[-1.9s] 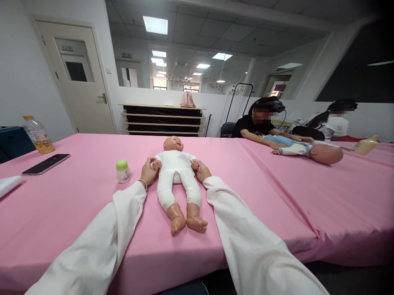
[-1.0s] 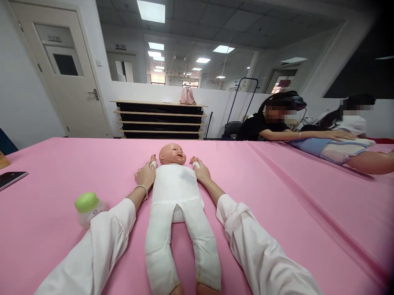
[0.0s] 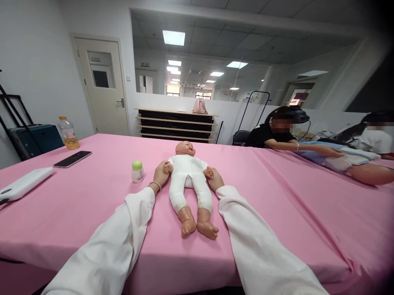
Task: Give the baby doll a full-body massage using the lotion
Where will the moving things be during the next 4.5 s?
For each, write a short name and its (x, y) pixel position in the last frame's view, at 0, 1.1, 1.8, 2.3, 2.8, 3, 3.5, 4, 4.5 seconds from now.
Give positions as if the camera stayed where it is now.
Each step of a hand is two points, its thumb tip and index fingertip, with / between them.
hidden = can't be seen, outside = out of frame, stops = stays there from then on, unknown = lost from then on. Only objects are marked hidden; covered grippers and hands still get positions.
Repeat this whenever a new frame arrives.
left hand: (168, 170)/(170, 163) (174, 154)/(173, 151) (172, 170)/(174, 166) (174, 155)/(171, 153) (172, 154)/(172, 155) (172, 156)/(168, 151) (168, 169)/(171, 165) (170, 160)/(164, 153) (172, 153)/(173, 155)
right hand: (208, 176)/(206, 168) (205, 158)/(205, 151) (207, 174)/(205, 168) (204, 156)/(210, 149) (204, 157)/(204, 152) (205, 158)/(209, 151) (206, 171)/(208, 160) (204, 162)/(211, 152) (204, 155)/(202, 151)

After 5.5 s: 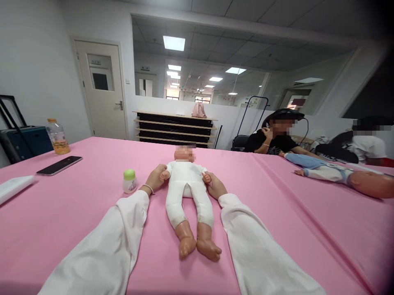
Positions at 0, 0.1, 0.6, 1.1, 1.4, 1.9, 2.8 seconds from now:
baby doll with white cloth body: (187, 180) (187, 181) (188, 185) (187, 189) (187, 186) (187, 182) (188, 186)
left hand: (164, 176)/(167, 170) (166, 178)/(169, 173) (168, 162)/(163, 154) (168, 159)/(170, 161) (168, 161)/(162, 155) (162, 180)/(166, 173) (162, 184)/(166, 176)
right hand: (207, 182)/(204, 173) (208, 185)/(204, 175) (203, 164)/(209, 156) (202, 165)/(201, 159) (204, 166)/(211, 157) (203, 180)/(204, 173) (206, 183)/(206, 172)

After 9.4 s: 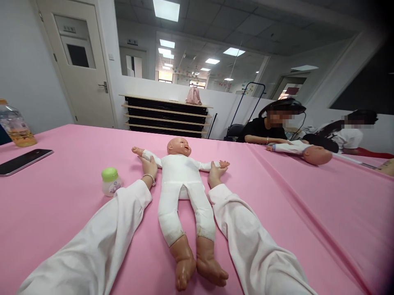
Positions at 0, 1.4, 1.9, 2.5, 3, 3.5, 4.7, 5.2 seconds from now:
right hand: (212, 162)/(226, 162) (197, 162)/(198, 151) (196, 164)/(193, 154) (206, 160)/(213, 151) (191, 163)/(184, 158) (209, 157)/(214, 153) (211, 161)/(220, 158) (189, 162)/(181, 159)

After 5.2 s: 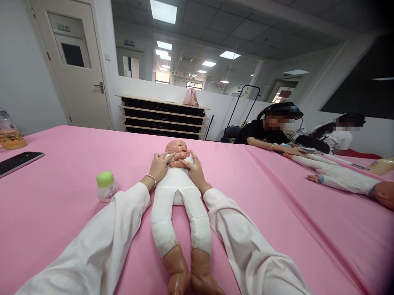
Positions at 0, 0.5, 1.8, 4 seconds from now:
left hand: (166, 163)/(175, 154) (151, 159)/(139, 152) unknown
right hand: (187, 164)/(179, 161) (211, 164)/(221, 160) (213, 161)/(222, 161) (206, 161)/(212, 154)

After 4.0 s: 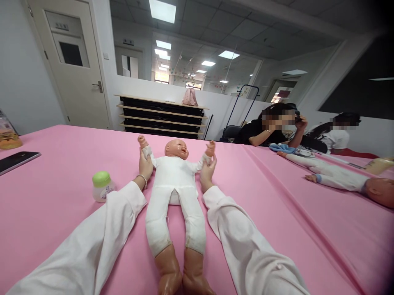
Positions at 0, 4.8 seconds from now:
baby doll with white cloth body: (175, 186) (174, 200)
right hand: (204, 160)/(211, 154) outside

